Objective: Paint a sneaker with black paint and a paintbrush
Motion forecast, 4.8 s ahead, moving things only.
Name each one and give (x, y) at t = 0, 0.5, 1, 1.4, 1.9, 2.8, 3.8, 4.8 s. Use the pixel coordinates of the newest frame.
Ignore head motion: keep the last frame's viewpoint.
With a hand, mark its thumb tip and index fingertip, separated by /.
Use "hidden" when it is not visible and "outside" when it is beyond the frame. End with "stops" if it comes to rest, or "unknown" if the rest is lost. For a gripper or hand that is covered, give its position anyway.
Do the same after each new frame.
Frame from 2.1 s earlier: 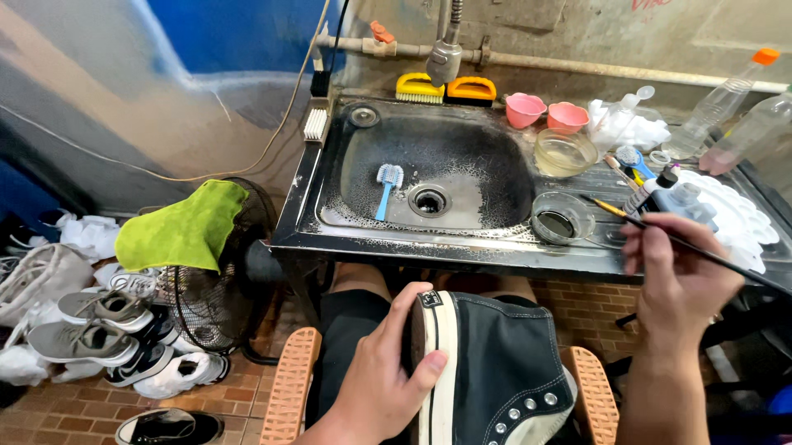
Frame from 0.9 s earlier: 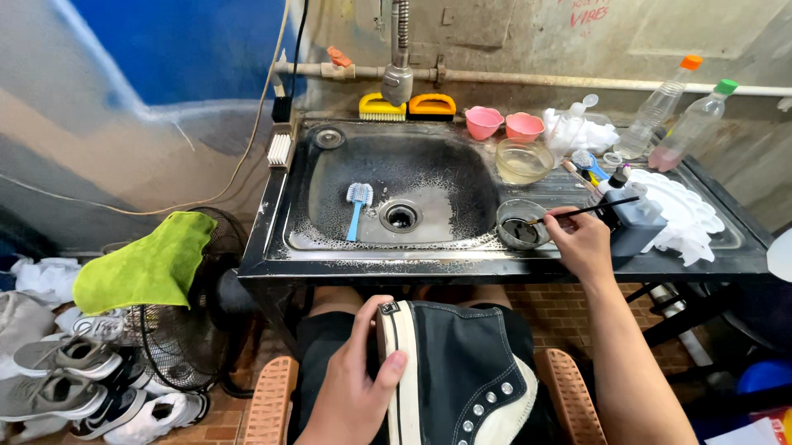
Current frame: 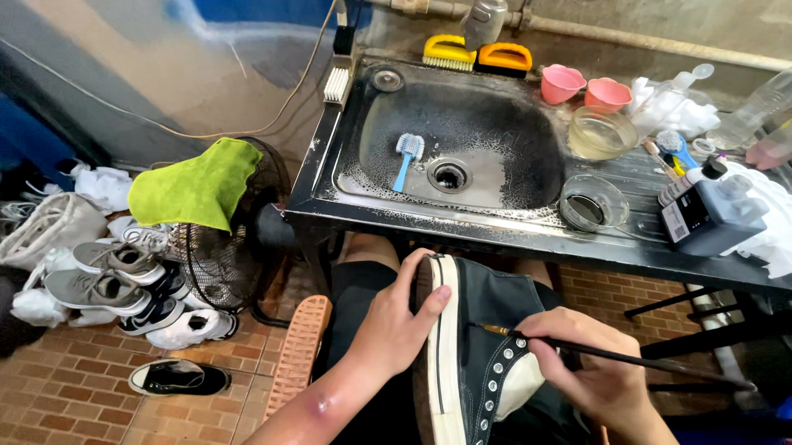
long black paintbrush: (600, 354) (608, 369) (608, 400) (615, 396) (602, 417) (614, 405) (645, 353) (656, 183)
right hand: (531, 345)/(524, 337) (528, 357)/(521, 354) (525, 389)/(519, 385) (528, 382)/(520, 373) (527, 406)/(519, 405) (530, 397)/(526, 397) (590, 332)/(579, 318) (622, 190)/(616, 190)

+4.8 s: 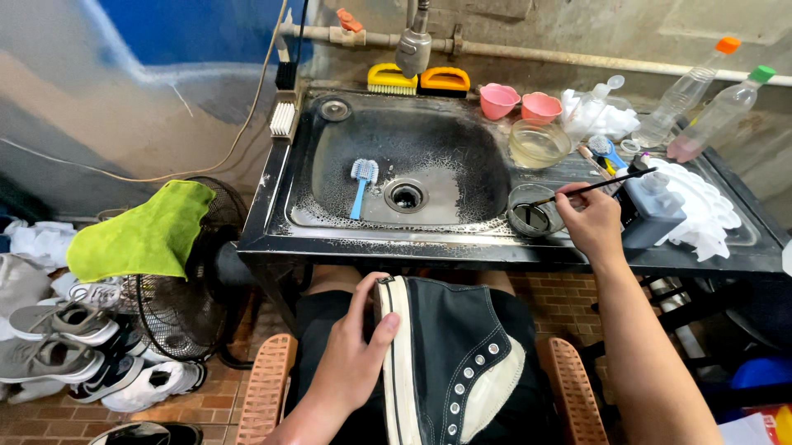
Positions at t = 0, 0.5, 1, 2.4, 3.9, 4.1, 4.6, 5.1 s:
long black paintbrush: (589, 188) (588, 188) (614, 273) (543, 424) (549, 444) outside outside outside
right hand: (561, 197)/(557, 197) (559, 198)/(556, 200) (580, 263)/(568, 264) (474, 429)/(467, 418) outside outside outside outside

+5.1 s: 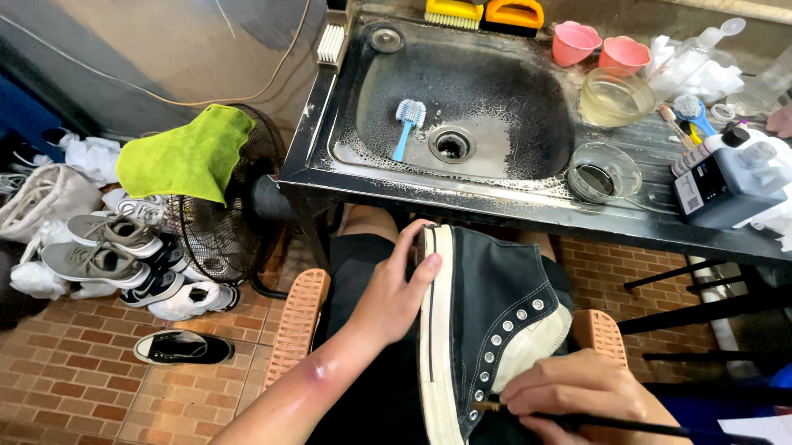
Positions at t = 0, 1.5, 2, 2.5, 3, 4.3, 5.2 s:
black high-top sneaker: (486, 321) hidden hidden (455, 310) (480, 339) stops
long black paintbrush: (606, 423) (696, 167) (678, 163) (747, 188) (607, 407) (594, 400) (591, 402)
right hand: (518, 416)/(509, 404) (645, 170)/(643, 169) (627, 173)/(631, 168) (701, 172)/(693, 173) (547, 396)/(534, 388) (509, 383)/(500, 375) (509, 386)/(500, 376)

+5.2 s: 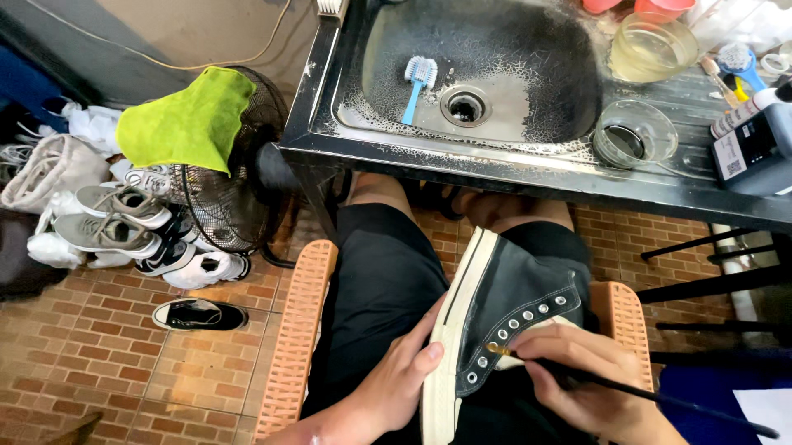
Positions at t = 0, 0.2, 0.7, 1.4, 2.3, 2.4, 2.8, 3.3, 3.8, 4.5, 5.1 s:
long black paintbrush: (619, 387) (613, 410) (610, 406) outside (727, 108) (741, 109) (664, 337) (596, 379) (583, 369) (586, 390) (589, 401)
left hand: (441, 339)/(458, 290) (441, 338)/(458, 289) (440, 338)/(459, 291) (436, 322)/(455, 293) (420, 324)/(433, 300) (419, 325)/(429, 304) (429, 316)/(465, 318) (430, 316)/(462, 328) (431, 314)/(465, 322) stops
right hand: (527, 367)/(517, 357) (517, 393)/(511, 385) (522, 397)/(512, 386) (724, 126)/(723, 118) (669, 122)/(665, 126) (685, 116)/(680, 119) (603, 318)/(589, 310) (502, 377)/(501, 370) (494, 369)/(491, 361) (495, 384)/(491, 374) (495, 392)/(489, 382)

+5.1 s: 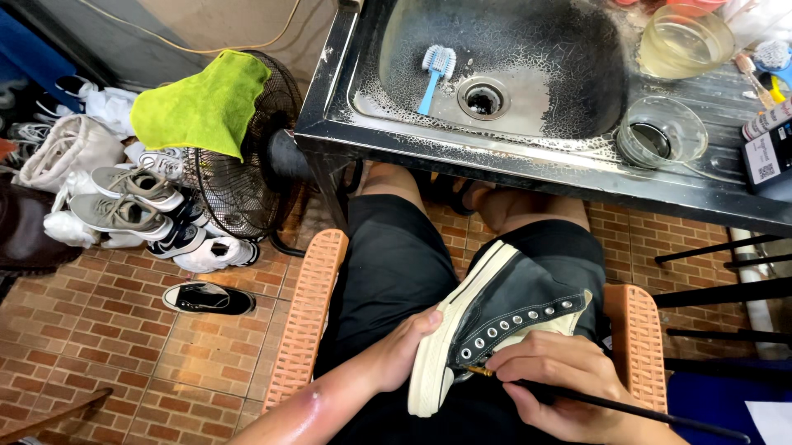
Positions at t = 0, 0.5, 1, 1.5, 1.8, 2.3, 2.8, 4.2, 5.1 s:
black high-top sneaker: (491, 315) (491, 316) (491, 316) (492, 317) (491, 318) (490, 317) (490, 318) (491, 319) (496, 282)
left hand: (438, 309)/(476, 310) (439, 309)/(475, 312) (439, 309)/(475, 311) (440, 309)/(475, 316) (439, 309)/(475, 310) (437, 308)/(471, 316) (438, 309)/(472, 311) (439, 308)/(473, 310) (451, 398)/(393, 259)
right hand: (502, 387)/(496, 377) (499, 388)/(496, 381) (501, 388)/(496, 379) (503, 380)/(500, 372) (502, 378)/(499, 367) (498, 374)/(498, 367) (497, 384)/(494, 374) (497, 370)/(495, 363) unknown

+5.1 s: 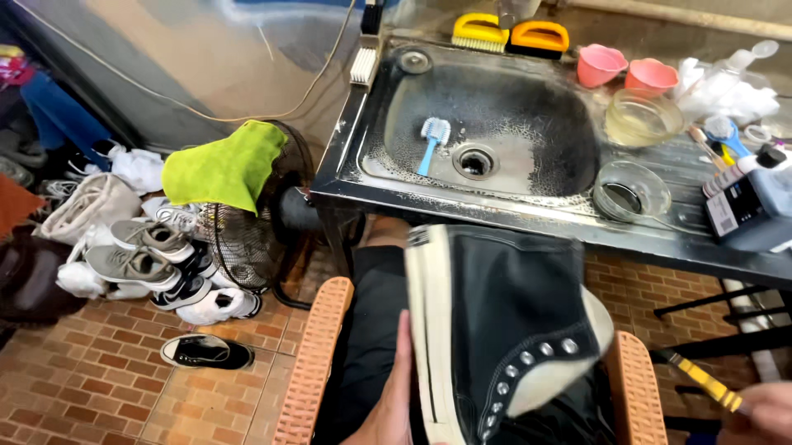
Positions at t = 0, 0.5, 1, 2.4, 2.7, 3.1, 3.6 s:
black high-top sneaker: (495, 331) (484, 358) (489, 364) (561, 377) (536, 361) (526, 367) (545, 418)
long black paintbrush: hidden hidden hidden (718, 168) (713, 169) (719, 170) (749, 392)
left hand: (458, 439)/(402, 311) (470, 419)/(458, 368) (474, 428)/(432, 332) (578, 411)/(542, 382) (575, 410)/(522, 405) (539, 378)/(494, 389) (538, 377)/(486, 390)

